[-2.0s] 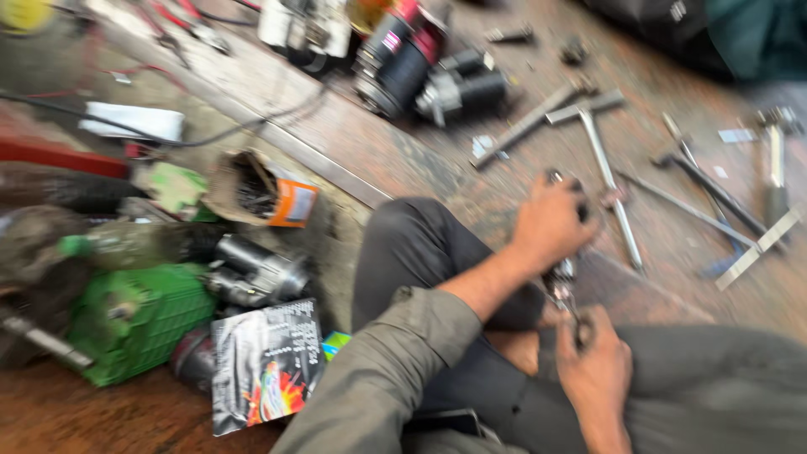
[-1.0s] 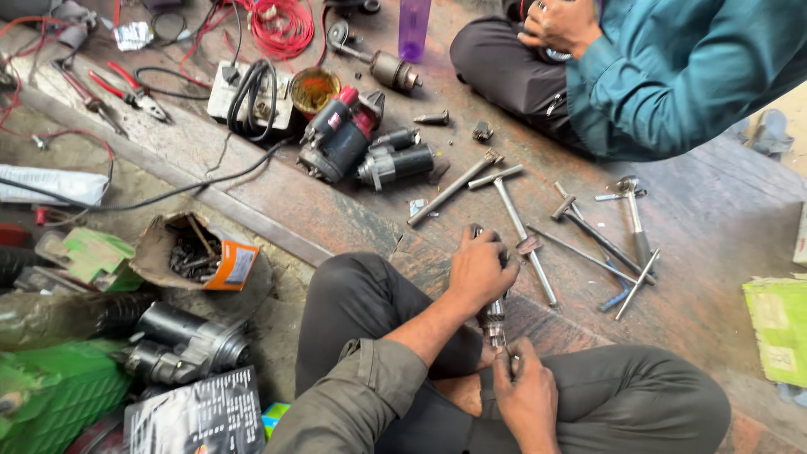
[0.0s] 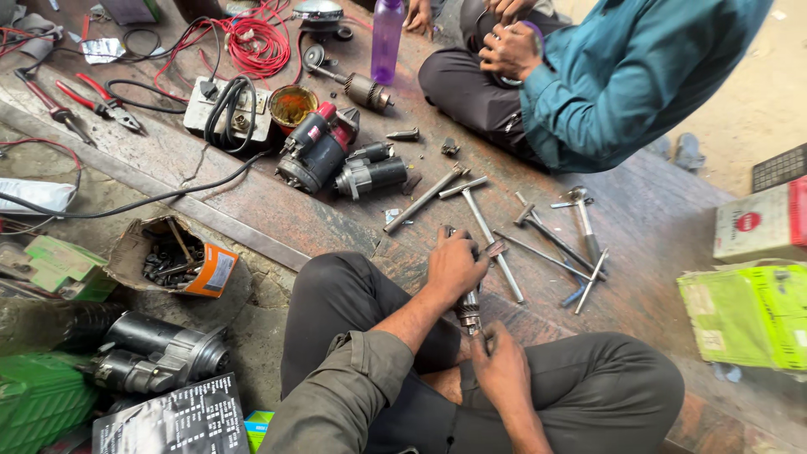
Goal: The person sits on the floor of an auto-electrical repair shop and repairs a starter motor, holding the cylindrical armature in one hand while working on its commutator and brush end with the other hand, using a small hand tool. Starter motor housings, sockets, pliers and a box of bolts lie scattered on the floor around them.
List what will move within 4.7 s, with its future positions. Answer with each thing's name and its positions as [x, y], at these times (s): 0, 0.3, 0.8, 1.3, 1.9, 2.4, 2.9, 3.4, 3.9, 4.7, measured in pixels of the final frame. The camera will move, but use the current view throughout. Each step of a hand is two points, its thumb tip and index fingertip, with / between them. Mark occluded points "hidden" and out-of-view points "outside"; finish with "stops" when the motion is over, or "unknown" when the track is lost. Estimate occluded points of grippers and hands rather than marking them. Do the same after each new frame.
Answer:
right hand: [475, 337]/[486, 339] [472, 334]/[483, 337] [467, 352]/[476, 355] stops

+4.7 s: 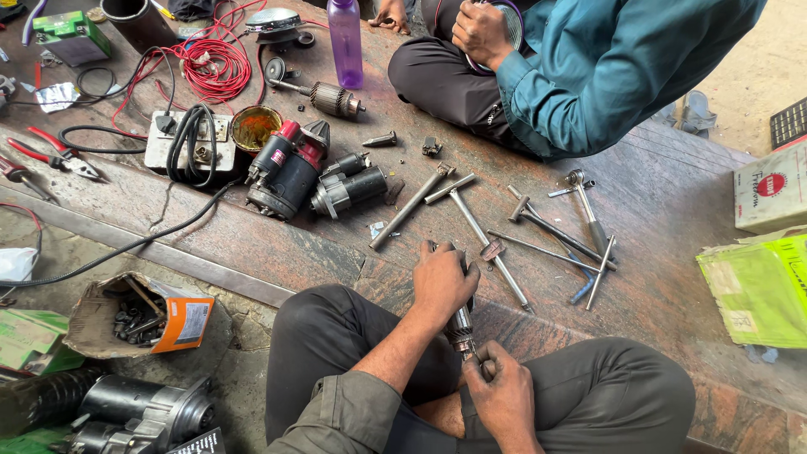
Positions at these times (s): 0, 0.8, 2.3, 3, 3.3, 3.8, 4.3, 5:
right hand: [469, 363]/[479, 373] [470, 362]/[479, 370] [462, 335]/[465, 334] [484, 375]/[486, 369] [488, 374]/[491, 359] [482, 372]/[485, 356] [479, 374]/[481, 359] [478, 373]/[482, 370]

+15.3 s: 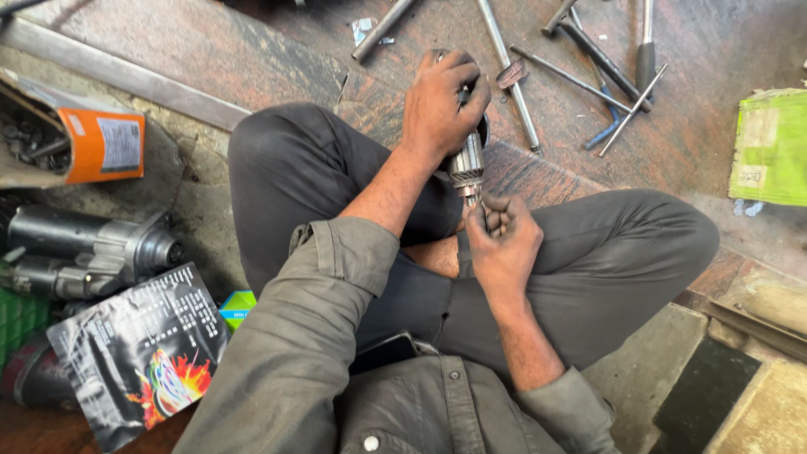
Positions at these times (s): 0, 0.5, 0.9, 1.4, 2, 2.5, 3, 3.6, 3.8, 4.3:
left hand: [485, 82]/[479, 80] [483, 82]/[475, 82] [485, 87]/[475, 86] [504, 89]/[482, 98] [501, 93]/[477, 107] [499, 91]/[480, 102] [497, 89]/[482, 97] [495, 90]/[482, 105] [495, 89]/[482, 102] [486, 93]/[477, 98]

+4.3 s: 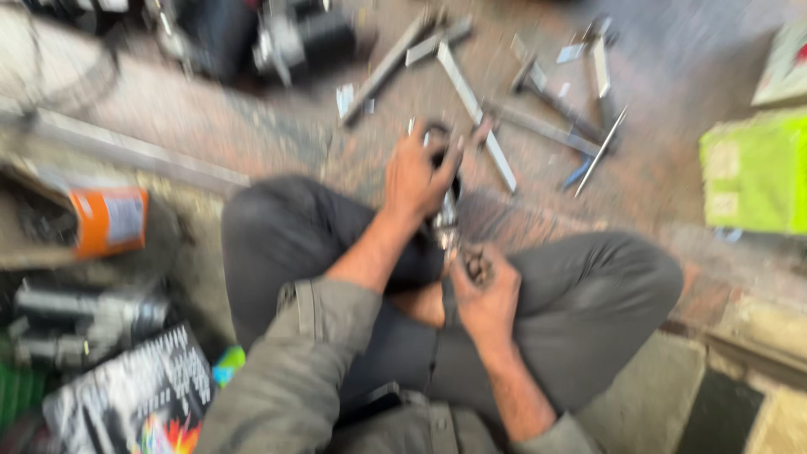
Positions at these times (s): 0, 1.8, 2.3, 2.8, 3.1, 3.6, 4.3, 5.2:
cylindrical starter motor armature: [443, 208] hidden [428, 171] [428, 202] [431, 210] [439, 211] [443, 207] [448, 206]
left hand: [459, 149]/[453, 153] [457, 115]/[437, 115] [443, 131]/[432, 135] [452, 141]/[434, 137] [460, 148]/[442, 135] [479, 159]/[451, 161] [484, 151]/[462, 150] [486, 151]/[464, 141]

